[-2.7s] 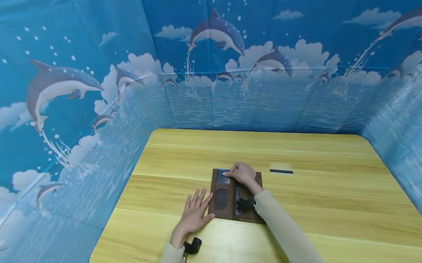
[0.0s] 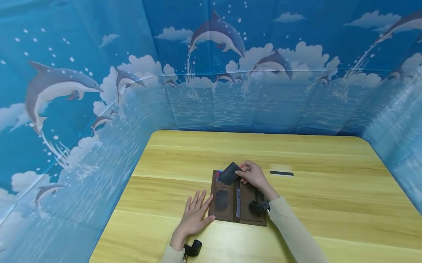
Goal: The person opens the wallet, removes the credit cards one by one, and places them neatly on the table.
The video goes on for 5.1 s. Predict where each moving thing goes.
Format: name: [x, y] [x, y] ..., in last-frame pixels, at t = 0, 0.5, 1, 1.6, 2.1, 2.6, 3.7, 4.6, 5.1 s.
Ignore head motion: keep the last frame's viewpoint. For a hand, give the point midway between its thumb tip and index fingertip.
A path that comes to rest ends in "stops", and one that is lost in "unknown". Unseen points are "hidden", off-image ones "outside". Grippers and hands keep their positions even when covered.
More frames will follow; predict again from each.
plain black card: [229, 173] [247, 162] [284, 160] [302, 167] [308, 168] stops
right hand: [244, 170] [263, 162] [300, 162] [320, 168] [325, 169] [325, 172] stops

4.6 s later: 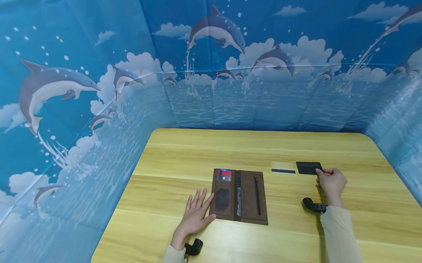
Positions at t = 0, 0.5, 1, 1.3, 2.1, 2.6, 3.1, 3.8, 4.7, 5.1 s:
right hand: [326, 171] [327, 171] [318, 164] [272, 163] [234, 180] [235, 179] [235, 177] stops

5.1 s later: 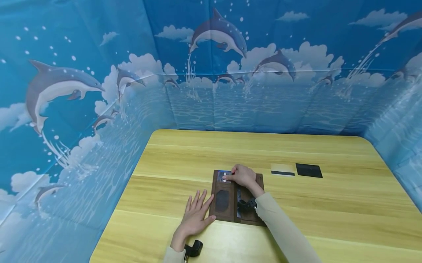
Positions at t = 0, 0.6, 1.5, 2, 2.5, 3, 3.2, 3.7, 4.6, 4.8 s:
dark VIP card: [224, 177] [225, 176] [226, 174] [227, 172] [227, 171] [227, 170] [227, 169] [229, 170] [239, 168] [246, 166]
right hand: [235, 176] [236, 172] [237, 169] [239, 167] [240, 165] [240, 164] [241, 163] [242, 164] [253, 162] [260, 161]

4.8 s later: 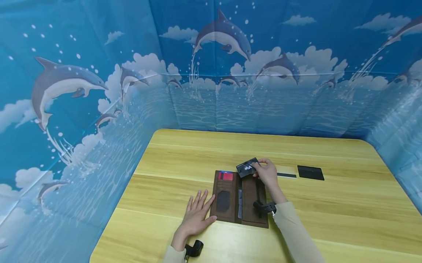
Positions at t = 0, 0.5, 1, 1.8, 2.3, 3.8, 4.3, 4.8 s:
dark VIP card: [248, 168] [265, 168] [280, 172] [287, 181] [287, 184] [287, 189] stops
right hand: [262, 162] [279, 165] [295, 169] [303, 177] [304, 181] [305, 190] stops

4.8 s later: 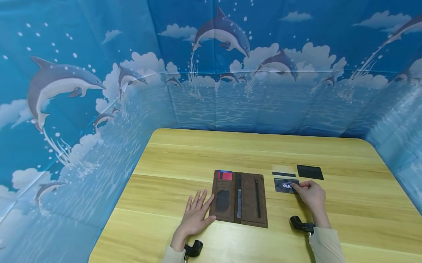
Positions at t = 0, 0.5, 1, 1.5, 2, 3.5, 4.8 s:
right hand: [304, 187] [304, 187] [304, 187] [304, 187] [285, 177] [235, 177] [236, 176]

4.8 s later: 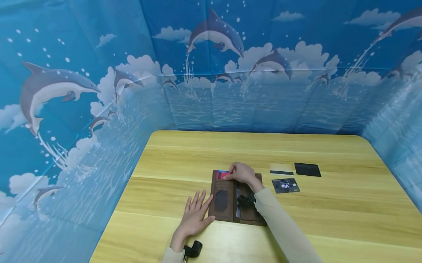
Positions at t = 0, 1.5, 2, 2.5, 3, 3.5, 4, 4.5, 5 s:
right hand: [234, 176] [235, 172] [233, 174] [233, 174] [234, 173] [235, 171] [235, 169] stops

